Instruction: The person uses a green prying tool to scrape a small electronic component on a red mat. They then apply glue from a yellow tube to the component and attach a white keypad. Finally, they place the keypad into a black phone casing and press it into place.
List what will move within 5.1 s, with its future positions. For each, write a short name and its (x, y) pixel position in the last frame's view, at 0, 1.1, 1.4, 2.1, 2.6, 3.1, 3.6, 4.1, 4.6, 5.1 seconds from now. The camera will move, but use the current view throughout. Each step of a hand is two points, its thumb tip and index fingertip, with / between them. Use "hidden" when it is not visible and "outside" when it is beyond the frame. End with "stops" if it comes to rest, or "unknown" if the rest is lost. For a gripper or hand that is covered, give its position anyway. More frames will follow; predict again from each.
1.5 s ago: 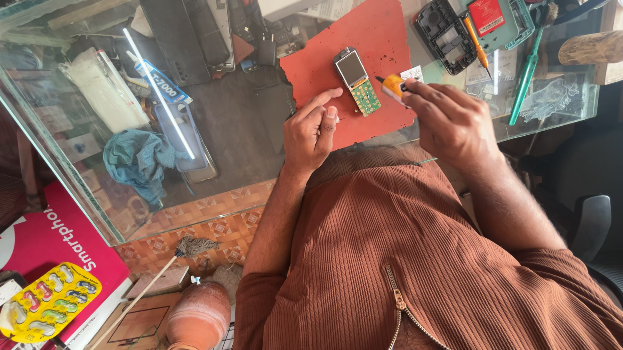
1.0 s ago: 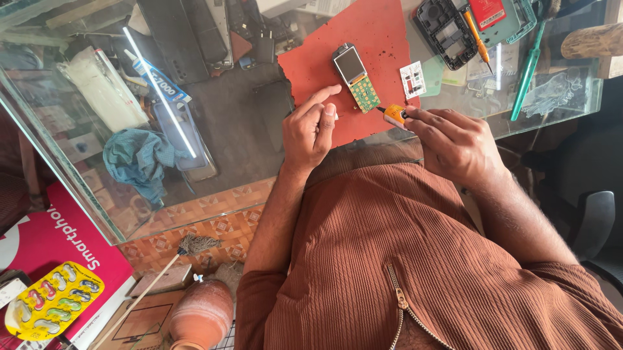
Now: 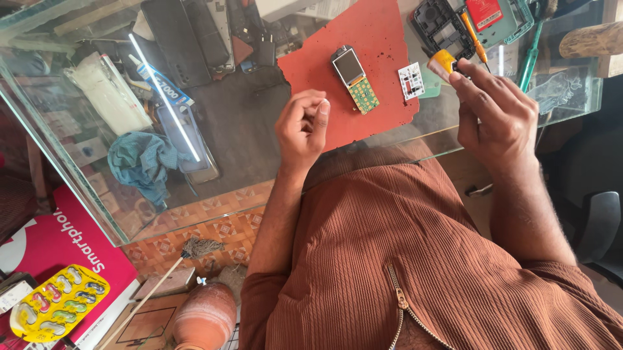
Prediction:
phone circuit board with screen: (354, 81) (351, 87) (344, 81) (352, 127) (352, 127) (353, 127) (355, 131) (356, 128) stops
white keypad membrane: (411, 82) (405, 83) (402, 91) (377, 129) (366, 132) (367, 132) (368, 136) (371, 131) (373, 130) (377, 132)
left hand: (323, 104)/(321, 105) (324, 89)/(344, 64) (337, 96)/(332, 86) (350, 138)/(361, 106) (355, 137)/(362, 105) (358, 132)/(364, 111) (360, 131)/(367, 114) (364, 131)/(369, 113) (369, 129)/(370, 114) (371, 132)/(372, 115)
right hand: (471, 96)/(454, 80) (403, 96)/(422, 87) (405, 98)/(412, 91) (398, 112)/(401, 108) (387, 114)/(392, 111) (385, 114)/(392, 111) (386, 118)/(394, 108) (390, 112)/(398, 104) (393, 108)/(401, 103) (393, 109)/(403, 102)

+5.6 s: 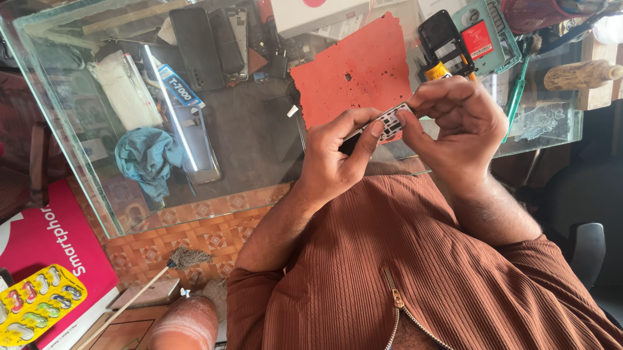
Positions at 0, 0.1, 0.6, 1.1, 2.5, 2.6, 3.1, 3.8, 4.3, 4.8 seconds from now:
white keypad membrane: (391, 121) (394, 121) (396, 121) (395, 119) (399, 114) (402, 112) (400, 117) (399, 118) (400, 117) (403, 110)
right hand: (406, 112)/(423, 92) (419, 109)/(425, 88) (411, 110)/(411, 111) (412, 112)/(412, 110) (415, 119)/(411, 100) (404, 121)/(411, 102) (414, 116)/(414, 105) (413, 110)/(414, 102) (415, 107)/(414, 101) (400, 119)/(407, 96)

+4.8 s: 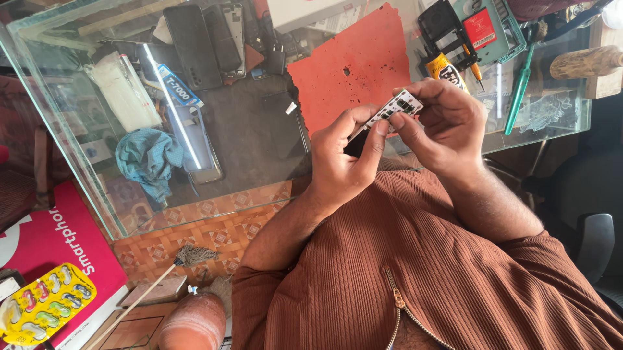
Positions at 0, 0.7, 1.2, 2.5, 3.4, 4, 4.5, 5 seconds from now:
phone circuit board with screen: (379, 121) (378, 124) (379, 124) (386, 127) (378, 133) stops
white keypad membrane: (400, 108) (399, 114) (400, 114) (404, 115) (396, 125) stops
left hand: (382, 124)/(382, 113) (384, 127)/(385, 114) (382, 128)/(386, 116) (388, 130)/(383, 117) (385, 131)/(387, 120) stops
right hand: (397, 117)/(404, 93) (422, 110)/(412, 92) (428, 118)/(412, 95) (407, 121)/(406, 104) (408, 112)/(413, 109) (428, 115)/(419, 102) (433, 108)/(418, 109) (436, 110)/(420, 93)

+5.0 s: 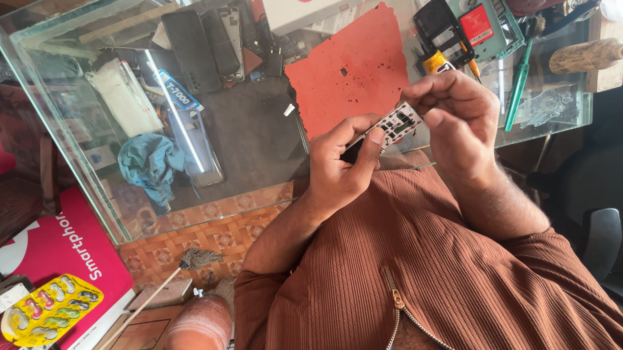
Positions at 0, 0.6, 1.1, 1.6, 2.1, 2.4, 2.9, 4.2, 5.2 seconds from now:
yellow T-7000 glue tube: (440, 66) (440, 66) (440, 66) (440, 66) (440, 66) (447, 82) (448, 125) stops
phone circuit board with screen: (377, 132) (376, 133) (378, 134) (378, 132) (346, 91) (344, 81) (343, 80) (333, 79) (372, 107)
white keypad membrane: (398, 123) (396, 124) (400, 125) (401, 123) (356, 80) (351, 68) (356, 72) (350, 71) (387, 113)
black phone casing: (443, 32) (443, 32) (443, 32) (443, 32) (443, 32) (443, 32) (443, 32) (427, 44) (350, 122)
left hand: (381, 132)/(385, 123) (383, 133)/(386, 120) (383, 135)/(385, 126) (382, 131)/(383, 122) (353, 98)/(346, 76) (350, 108)/(332, 59) (334, 99)/(343, 64) (325, 99)/(307, 52) (358, 121)/(355, 68)
right hand: (434, 108)/(416, 91) (412, 112)/(415, 108) (424, 117)/(415, 104) (450, 85)/(414, 93) (472, 68)/(469, 59) (438, 95)/(462, 72) (449, 104)/(468, 88) (449, 62)/(453, 56) (365, 126)/(366, 91)

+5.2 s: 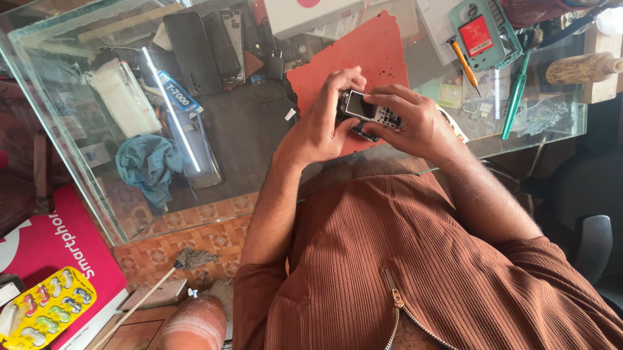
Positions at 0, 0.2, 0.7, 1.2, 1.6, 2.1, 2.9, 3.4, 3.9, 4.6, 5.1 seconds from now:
phone circuit board with screen: (373, 111) (378, 101) (396, 99) (384, 106) (377, 106) (375, 110) (373, 117) stops
left hand: (359, 124)/(357, 72) (351, 134)/(324, 63) (349, 129)/(330, 67) (372, 115)/(356, 98) (364, 106)/(355, 90) (360, 102)/(354, 89) (359, 108)/(352, 84) (357, 105)/(353, 85) (364, 110)/(359, 91) (361, 109)/(356, 90) (368, 113)/(364, 93)
right hand: (366, 129)/(367, 95) (375, 120)/(377, 91) (416, 91)/(398, 89) (396, 100)/(381, 97) (388, 102)/(377, 96) (388, 104)/(373, 98) (386, 111)/(376, 110) (386, 113)/(377, 111) (389, 112)/(380, 105) (388, 109)/(380, 104) (388, 114)/(381, 109)

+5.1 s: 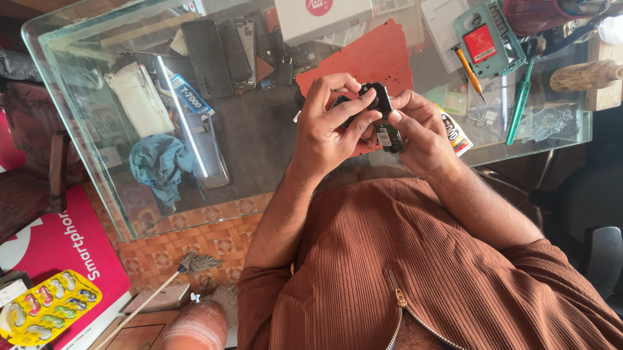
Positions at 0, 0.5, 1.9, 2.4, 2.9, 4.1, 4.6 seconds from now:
phone circuit board with screen: (383, 117) (380, 129) (375, 118) (371, 120) (367, 116) (385, 138) (373, 136)
white keypad membrane: hidden hidden (390, 125) (384, 128) hidden hidden (368, 157)
black phone casing: (347, 112) hidden (351, 117) (361, 118) (362, 113) (383, 135) (370, 132)
left hand: (375, 113)/(372, 93) (365, 116)/(355, 83) (345, 135)/(339, 82) (356, 136)/(346, 89) (351, 125)/(351, 86) (362, 156)/(378, 118) (369, 140)/(377, 111)
right hand: (395, 115)/(389, 109) (394, 127)/(385, 123) (375, 132)/(378, 111) (368, 135)/(366, 117) (364, 141)/(364, 114) (382, 147)/(383, 121) (375, 151)/(401, 102)

